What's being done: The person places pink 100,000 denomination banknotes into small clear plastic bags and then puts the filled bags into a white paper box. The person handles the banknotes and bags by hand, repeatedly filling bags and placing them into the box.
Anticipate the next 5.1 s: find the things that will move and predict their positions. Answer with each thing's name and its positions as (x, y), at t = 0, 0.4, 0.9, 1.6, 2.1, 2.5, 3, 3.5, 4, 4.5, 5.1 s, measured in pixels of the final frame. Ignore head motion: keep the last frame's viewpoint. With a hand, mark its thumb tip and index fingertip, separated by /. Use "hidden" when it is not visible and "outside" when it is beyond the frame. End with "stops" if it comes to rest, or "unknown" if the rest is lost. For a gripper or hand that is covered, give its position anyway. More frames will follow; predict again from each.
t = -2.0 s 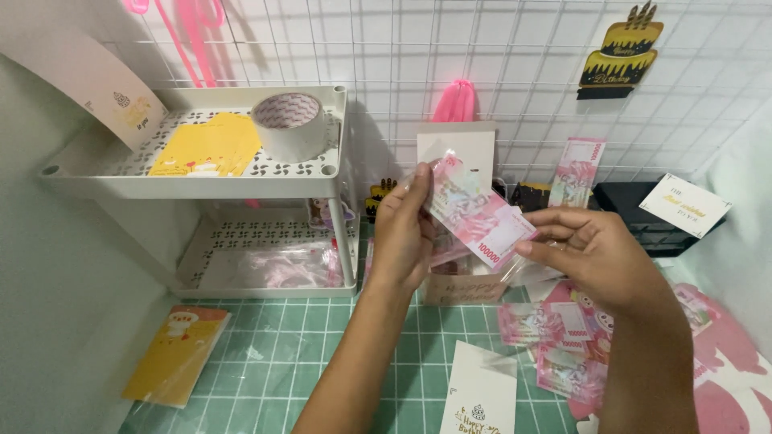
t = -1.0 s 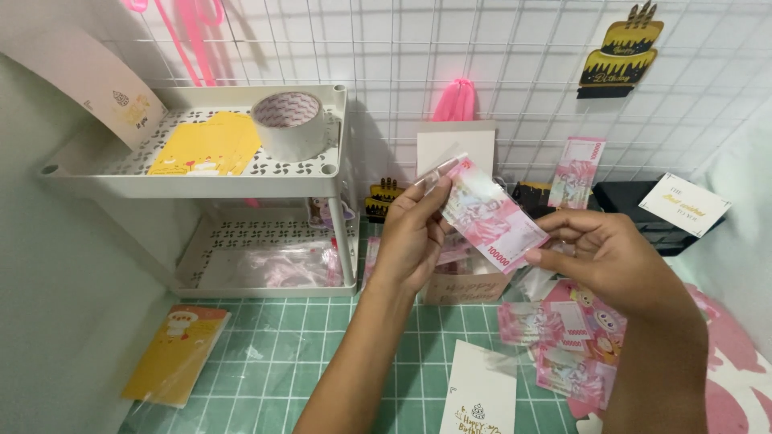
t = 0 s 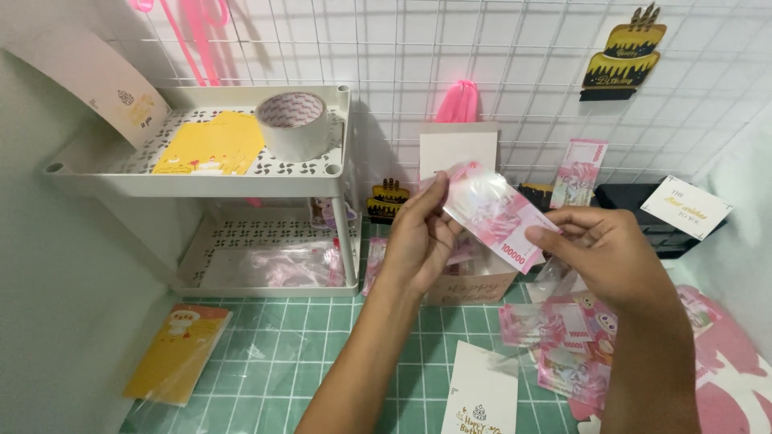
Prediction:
pink 100,000 banknote: (497, 218) (500, 220) (494, 221) (495, 217) (491, 225) (503, 226) (484, 232) (477, 242) (470, 253) (462, 265) (462, 265)
strip of clear plastic bags: (540, 270) (544, 272) (542, 273) (542, 273) (537, 287) (530, 279) (512, 276) (502, 259) (491, 266) (492, 259) (493, 271)
left hand: (438, 182)/(456, 178) (436, 178)/(455, 159) (437, 179)/(458, 157) (455, 185)/(465, 160) (472, 205)/(474, 201) (478, 199)/(502, 249) (496, 268)/(494, 258) (497, 246)/(500, 229) (495, 240)/(501, 227) (497, 293)/(519, 276) (492, 216)/(501, 198)
right hand: (536, 236)/(535, 226) (549, 233)/(548, 236) (535, 242)/(535, 245) (531, 249)/(531, 247) (576, 314)/(549, 202) (548, 267)/(529, 231) (504, 231)/(502, 207) (516, 210)/(524, 191) (505, 217)/(520, 184) (512, 209)/(525, 180) (503, 310)/(504, 289)

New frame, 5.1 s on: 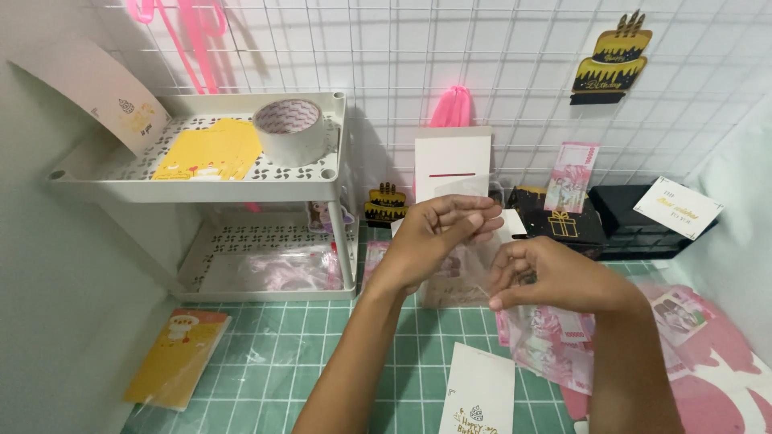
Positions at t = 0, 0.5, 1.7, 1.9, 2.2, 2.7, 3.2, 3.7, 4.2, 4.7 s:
strip of clear plastic bags: (482, 271) (496, 267) (503, 284) (503, 284) (510, 264) (507, 274) (510, 280) (508, 278) (505, 283) (492, 280)
left hand: (480, 218)/(489, 200) (463, 193)/(482, 187) (481, 276)/(477, 160) (482, 271)/(473, 154) (474, 237)/(451, 155) (470, 234)/(466, 163) (481, 260)/(497, 183) (472, 251)/(482, 174) (466, 226)/(454, 156) (456, 225)/(442, 157)
right hand: (493, 309)/(494, 290) (517, 288)/(525, 290) (542, 325)/(522, 288) (534, 343)/(529, 322) (554, 303)/(550, 289) (541, 302)/(512, 262) (558, 327)/(496, 274) (546, 343)/(522, 305) (537, 339)/(534, 308) (522, 361)/(530, 342)

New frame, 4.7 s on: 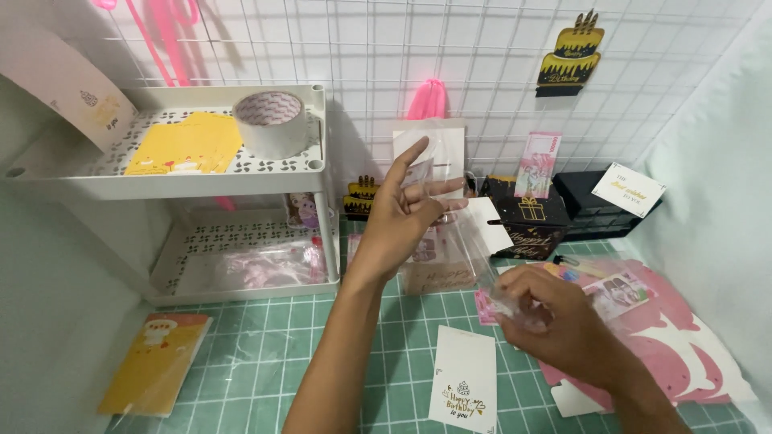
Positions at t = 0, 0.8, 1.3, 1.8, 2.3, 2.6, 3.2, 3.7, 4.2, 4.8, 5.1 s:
strip of clear plastic bags: (475, 257) (466, 289) (473, 287) (452, 273) (486, 272) (527, 239) (533, 228) (503, 252) (500, 239) (475, 277) (487, 266)
left hand: (439, 206)/(423, 141) (432, 208)/(423, 147) (443, 206)/(432, 140) (439, 195)/(419, 136) (435, 190)/(407, 130) (434, 186)/(399, 131) (412, 175)/(423, 161) (390, 165)/(416, 154) (387, 164)/(412, 153) stops
right hand: (506, 332)/(513, 313) (468, 358)/(485, 353) (495, 342)/(481, 301) (458, 342)/(466, 326) (534, 341)/(541, 324) (599, 283)/(606, 274) (588, 262)/(644, 271) (615, 354)/(604, 338) (583, 264)/(600, 264) (531, 335)/(530, 332) (558, 328)/(569, 316)

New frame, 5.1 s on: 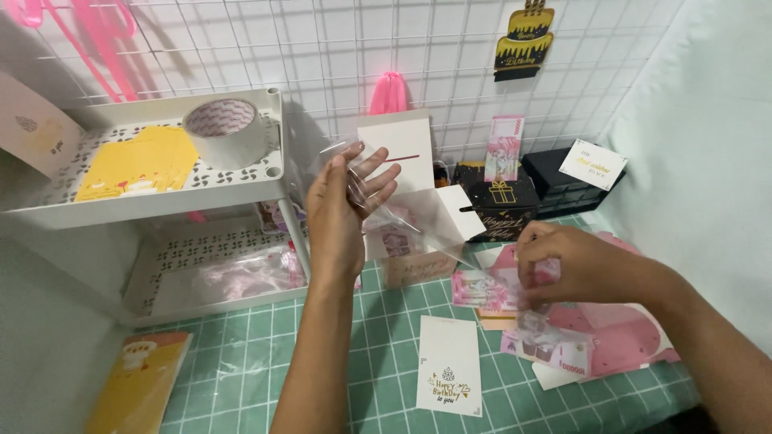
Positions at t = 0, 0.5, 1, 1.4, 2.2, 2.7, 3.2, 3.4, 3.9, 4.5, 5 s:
strip of clear plastic bags: (452, 253) (464, 241) (493, 219) (488, 242) (436, 265) (439, 274) (434, 290) (434, 285) (436, 286) (432, 275) (432, 256)
pink 100,000 banknote: hidden hidden hidden hidden hidden hidden hidden hidden hidden (504, 263) (495, 224)
left hand: (339, 158)/(362, 148) (335, 158)/(358, 143) (333, 159)/(353, 141) (340, 159)/(360, 145) (369, 166)/(394, 157) (381, 175)/(398, 159) (406, 188)/(412, 173) (427, 215)/(422, 171) (443, 258)/(423, 140) (434, 241)/(434, 159) (430, 249)/(409, 137)
right hand: (529, 306)/(537, 294) (565, 284)/(534, 249) (628, 239)/(627, 235) (596, 279)/(592, 250) (516, 281)/(511, 258) (465, 305)/(463, 286) (491, 298)/(485, 287) (492, 303)/(488, 269) (491, 287)/(496, 277) (517, 256)/(519, 260) (504, 224)/(491, 205)

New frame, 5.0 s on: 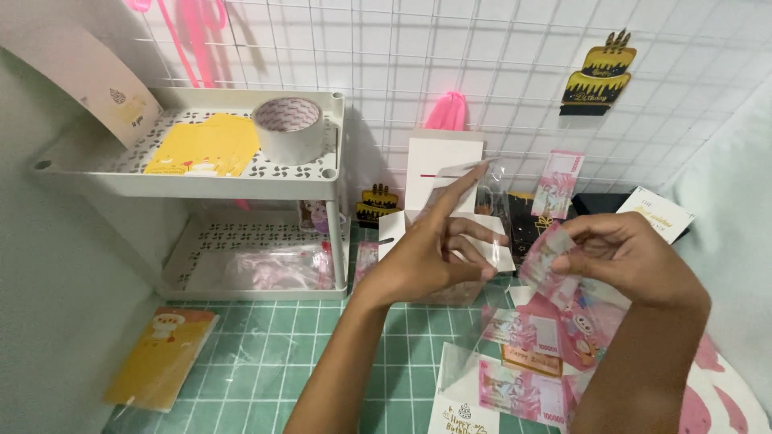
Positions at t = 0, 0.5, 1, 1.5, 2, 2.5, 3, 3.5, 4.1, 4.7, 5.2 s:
strip of clear plastic bags: (489, 289) (499, 291) (502, 295) (497, 295) (492, 288) (484, 287) (471, 302) (478, 311) (490, 291) stops
pink 100,000 banknote: (552, 265) (546, 226) (518, 238) (537, 227) (551, 225) (566, 248) (533, 285) (519, 285) (519, 261) (508, 249) (515, 248)
left hand: (486, 281)/(485, 167) (490, 295)/(498, 175) (491, 301)/(505, 190) (476, 268)/(476, 172) (483, 275)/(509, 195) (484, 257)/(488, 173) (472, 254)/(486, 169) (471, 249)/(480, 163) (492, 246)/(481, 162) (482, 249)/(475, 156) (477, 224)/(465, 150)
right hand: (562, 267)/(550, 245) (555, 224)/(537, 219) (513, 240)/(513, 240) (534, 219)/(528, 219) (545, 204)/(539, 208) (571, 251)/(564, 217) (533, 288)/(526, 236) (520, 267)/(531, 232) (521, 240)/(534, 220) (514, 224)/(540, 215) (518, 224)/(543, 217)

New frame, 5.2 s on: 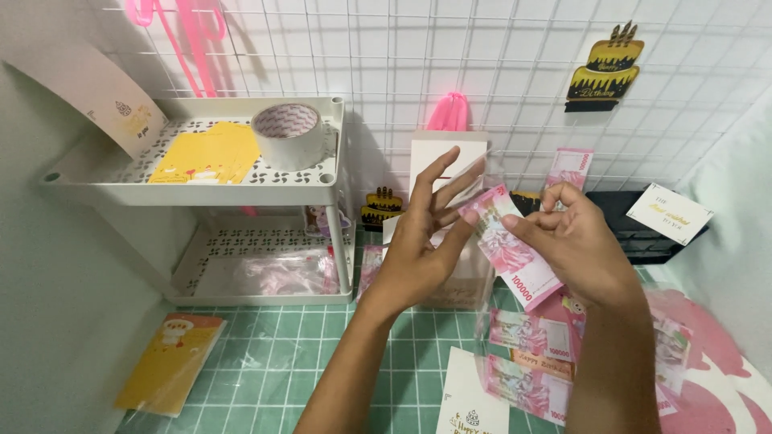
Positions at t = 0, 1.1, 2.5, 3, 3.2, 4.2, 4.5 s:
strip of clear plastic bags: (485, 289) (490, 289) (492, 295) (488, 307) stops
left hand: (471, 224)/(456, 151) (460, 232)/(454, 148) (459, 239)/(447, 147) (464, 229)/(447, 147) (462, 237)/(443, 147) (459, 227)/(444, 148) (458, 231)/(443, 146)
right hand: (516, 223)/(541, 215) (517, 227)/(544, 217) (512, 229)/(508, 204) (509, 239)/(508, 211) (510, 242)/(507, 213) (507, 223)/(503, 211) (505, 218)/(509, 194)

